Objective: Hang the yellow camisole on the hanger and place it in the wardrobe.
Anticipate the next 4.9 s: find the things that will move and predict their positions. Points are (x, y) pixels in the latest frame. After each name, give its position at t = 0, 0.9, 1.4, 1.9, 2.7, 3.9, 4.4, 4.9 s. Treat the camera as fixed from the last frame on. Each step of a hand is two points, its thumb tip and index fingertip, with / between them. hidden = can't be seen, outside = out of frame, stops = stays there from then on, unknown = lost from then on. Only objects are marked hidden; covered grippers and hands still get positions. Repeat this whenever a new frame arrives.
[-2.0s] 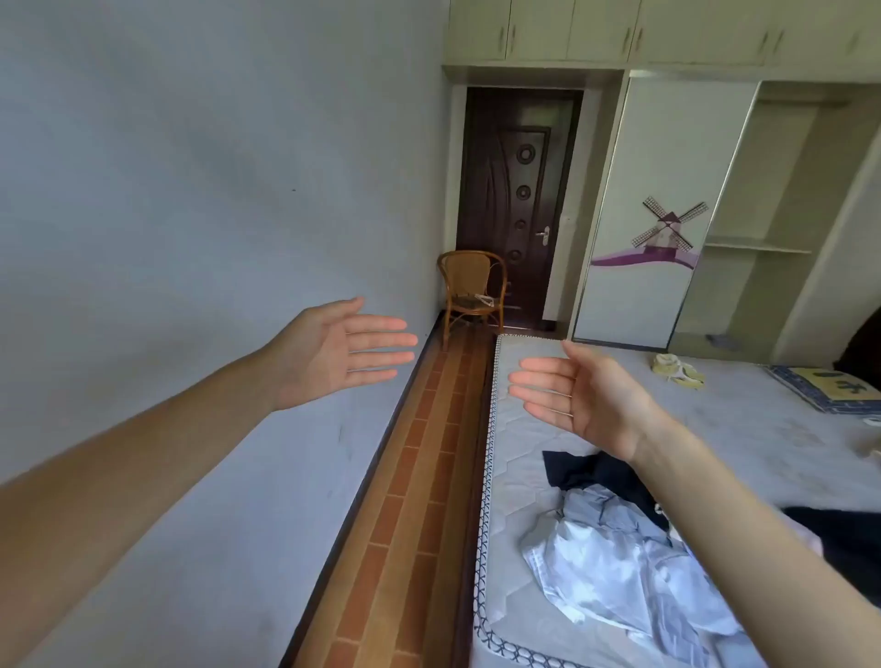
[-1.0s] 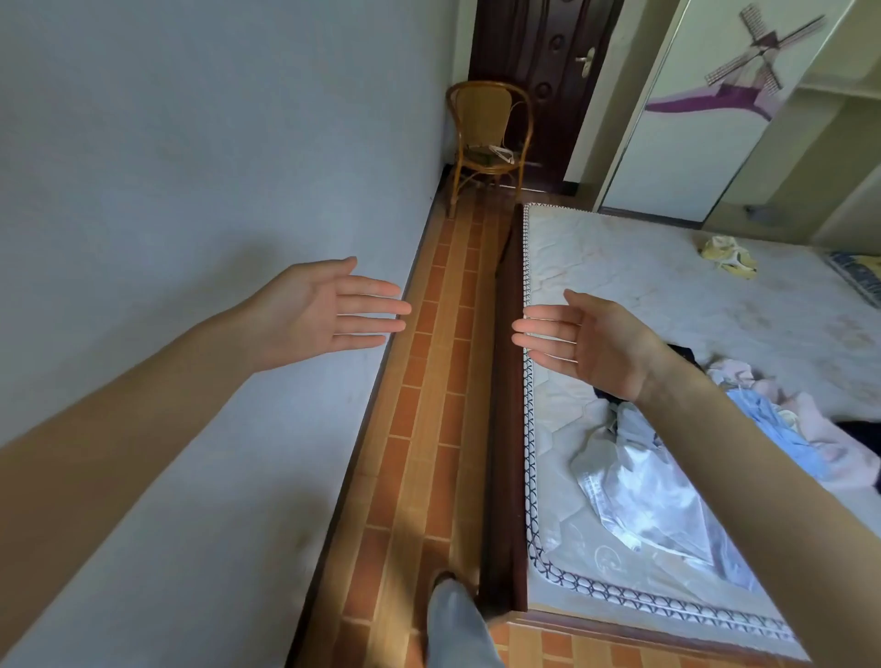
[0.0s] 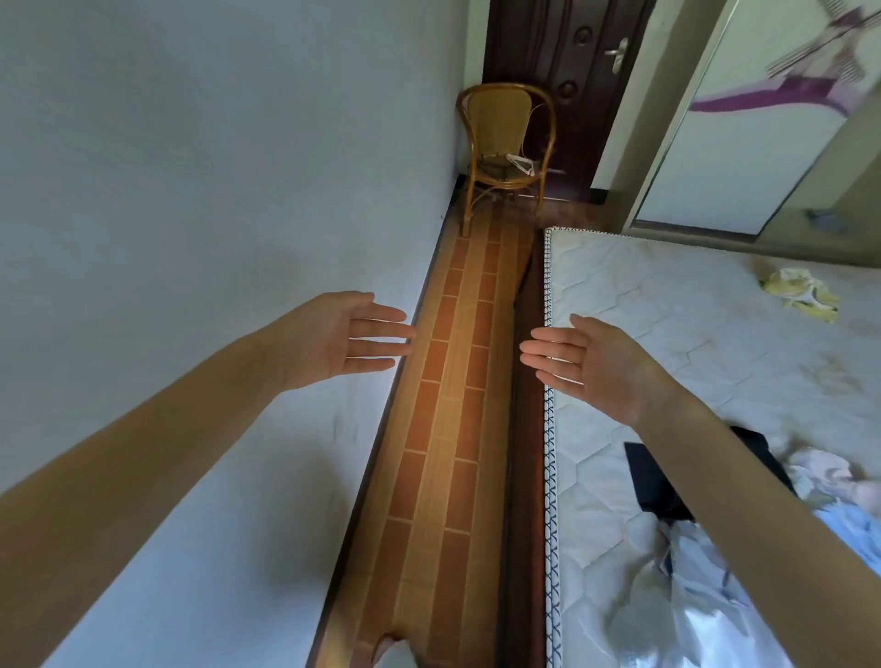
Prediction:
left hand: (376, 301)/(402, 321) (418, 172)/(436, 195) (449, 146)/(464, 166) (488, 105)/(503, 123) (481, 78)/(493, 93) (507, 51)/(517, 63) (521, 42)/(528, 56) (538, 43)/(544, 55)
right hand: (569, 319)/(530, 333) (532, 207)/(505, 216) (543, 177)/(522, 187) (576, 129)/(556, 138) (546, 94)/(531, 101) (555, 73)/(543, 80) (563, 65)/(551, 71) (577, 60)/(564, 67)

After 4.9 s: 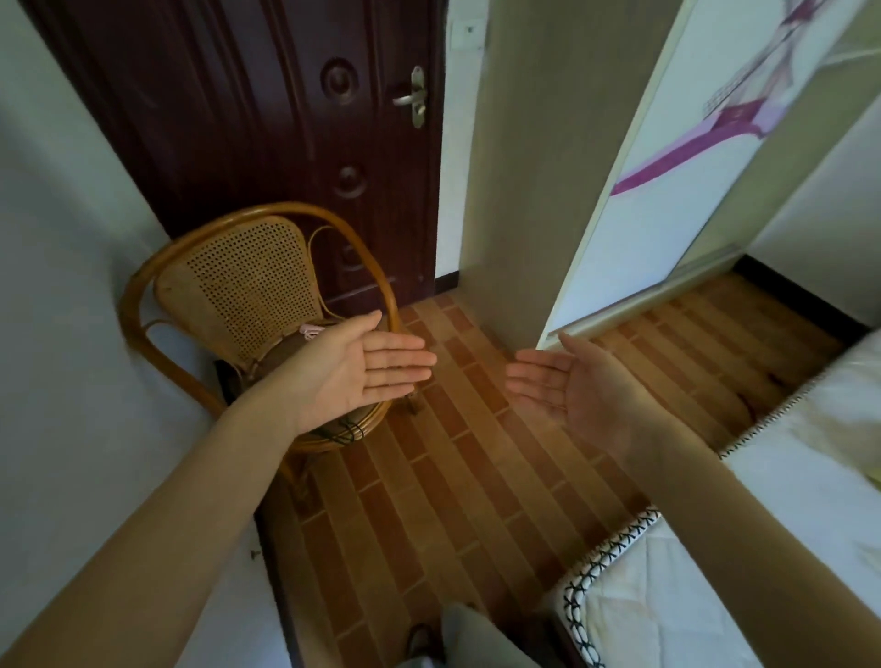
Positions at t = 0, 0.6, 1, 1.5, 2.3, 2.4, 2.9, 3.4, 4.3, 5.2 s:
yellow camisole with white straps: (874, 478) (874, 478) (874, 478) (874, 478) (874, 478) (874, 478) (874, 478) (874, 478) (874, 478) outside
left hand: (384, 317)/(425, 347) (471, 223)/(498, 255) (596, 181)/(610, 212) (730, 174)/(739, 200) (817, 132)/(824, 158) (824, 132)/(831, 158) outside outside outside outside
right hand: (557, 336)/(517, 360) (605, 259)/(561, 282) (725, 218)/(671, 237) (835, 244)/(781, 250) outside/(870, 215) outside/(876, 216) outside outside outside outside

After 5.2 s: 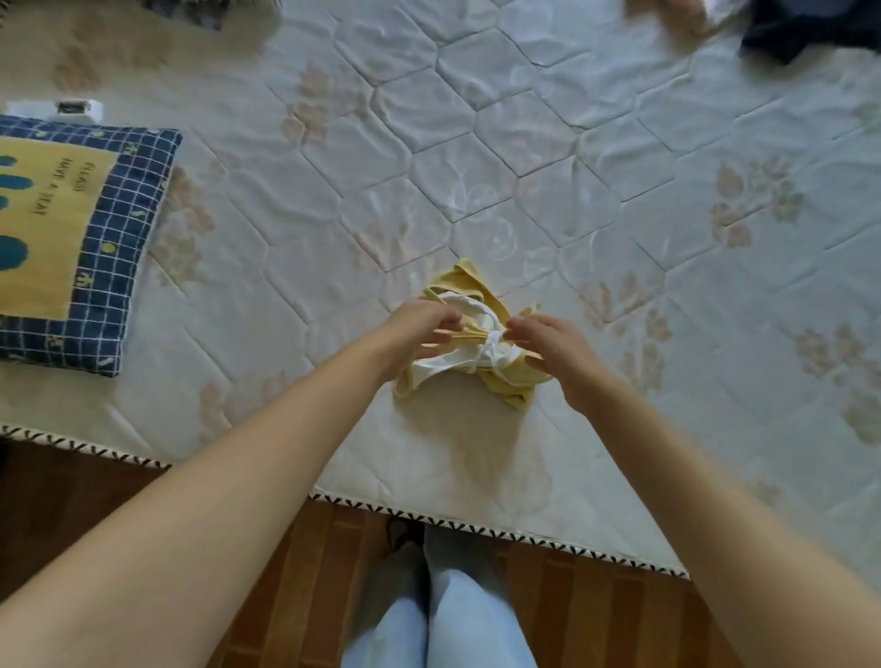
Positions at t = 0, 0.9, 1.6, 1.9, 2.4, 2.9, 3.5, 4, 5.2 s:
yellow camisole with white straps: (471, 340) (485, 340) (552, 338) (666, 405) outside hidden hidden outside outside
left hand: (461, 319)/(466, 323) (450, 333)/(446, 332) (480, 273)/(487, 272) (622, 317)/(635, 312) unknown
right hand: (511, 321)/(501, 330) (539, 354)/(553, 360) (738, 317)/(792, 342) outside unknown

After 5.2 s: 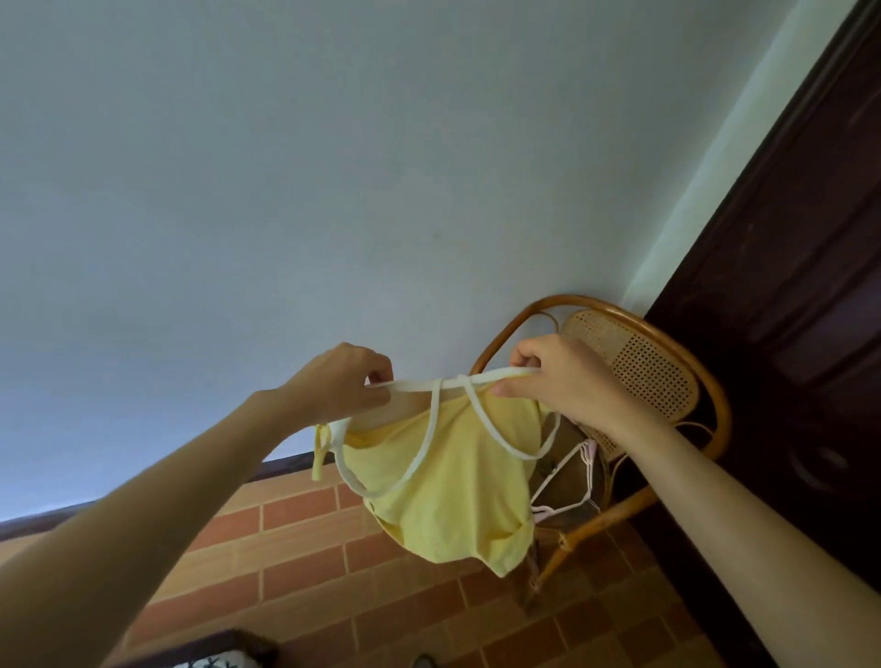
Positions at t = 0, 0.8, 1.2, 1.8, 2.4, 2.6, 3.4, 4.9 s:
yellow camisole with white straps: (443, 471) (491, 342) (486, 326) (491, 326) (508, 314) (506, 315) (509, 325) (413, 332)
left hand: (384, 385)/(388, 389) (394, 287)/(387, 290) (439, 253)/(438, 261) (441, 254)/(432, 265) (433, 242)/(429, 250) (466, 260)/(461, 259) (434, 248)/(449, 246) (420, 127)/(449, 140)
right hand: (488, 388)/(516, 382) (532, 285)/(551, 285) (535, 272)/(552, 275) (532, 240)/(548, 252) (525, 249)/(543, 258) (522, 244)/(538, 252) (531, 266)/(546, 269) (513, 356)/(512, 347)

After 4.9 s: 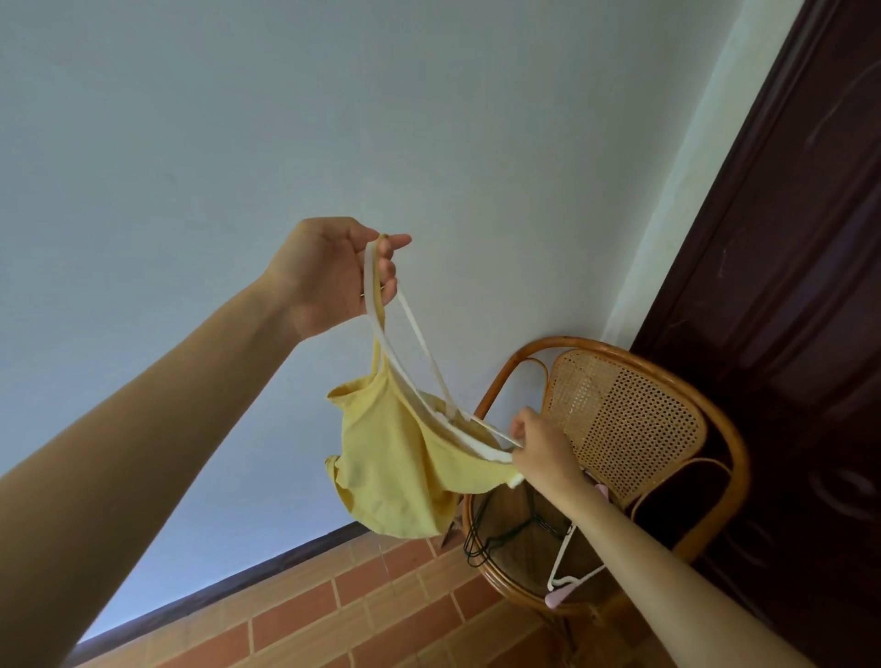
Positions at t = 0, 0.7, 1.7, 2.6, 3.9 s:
yellow camisole with white straps: (402, 457) (387, 457) (387, 463) (469, 457) (528, 468)
left hand: (380, 239)/(416, 241) (372, 240)/(408, 239) (360, 256)/(394, 257) (398, 297)/(416, 294) (549, 401)/(561, 405)
right hand: (518, 448)/(514, 436) (556, 485)/(549, 493) (524, 399)/(519, 391) (586, 328)/(579, 315) (589, 396)/(565, 415)

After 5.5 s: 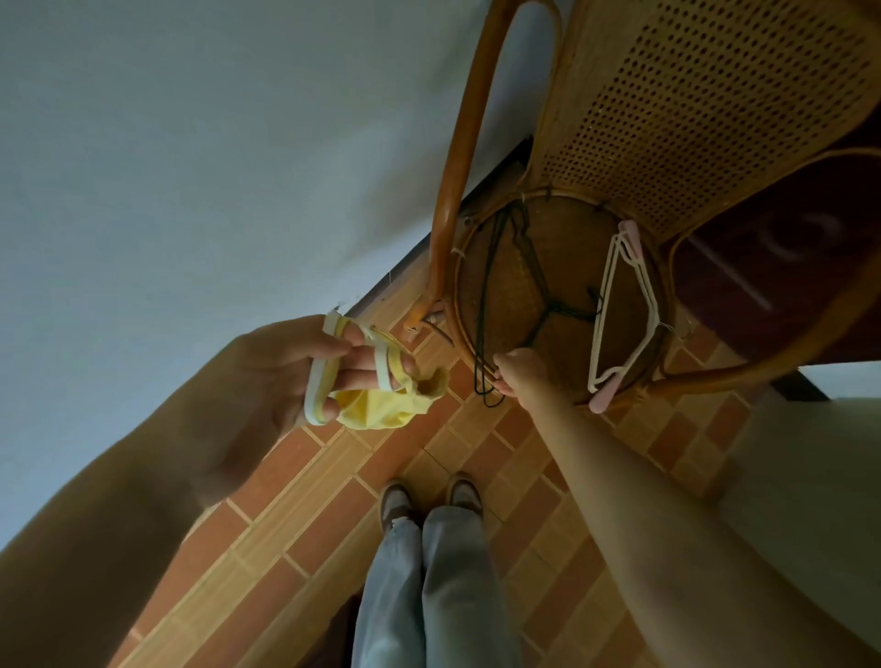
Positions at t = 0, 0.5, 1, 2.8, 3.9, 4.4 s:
yellow camisole with white straps: hidden (417, 373) (434, 395) (462, 540) hidden hidden
black wire hanger: (520, 303) (517, 305) (519, 303) (606, 336) hidden hidden

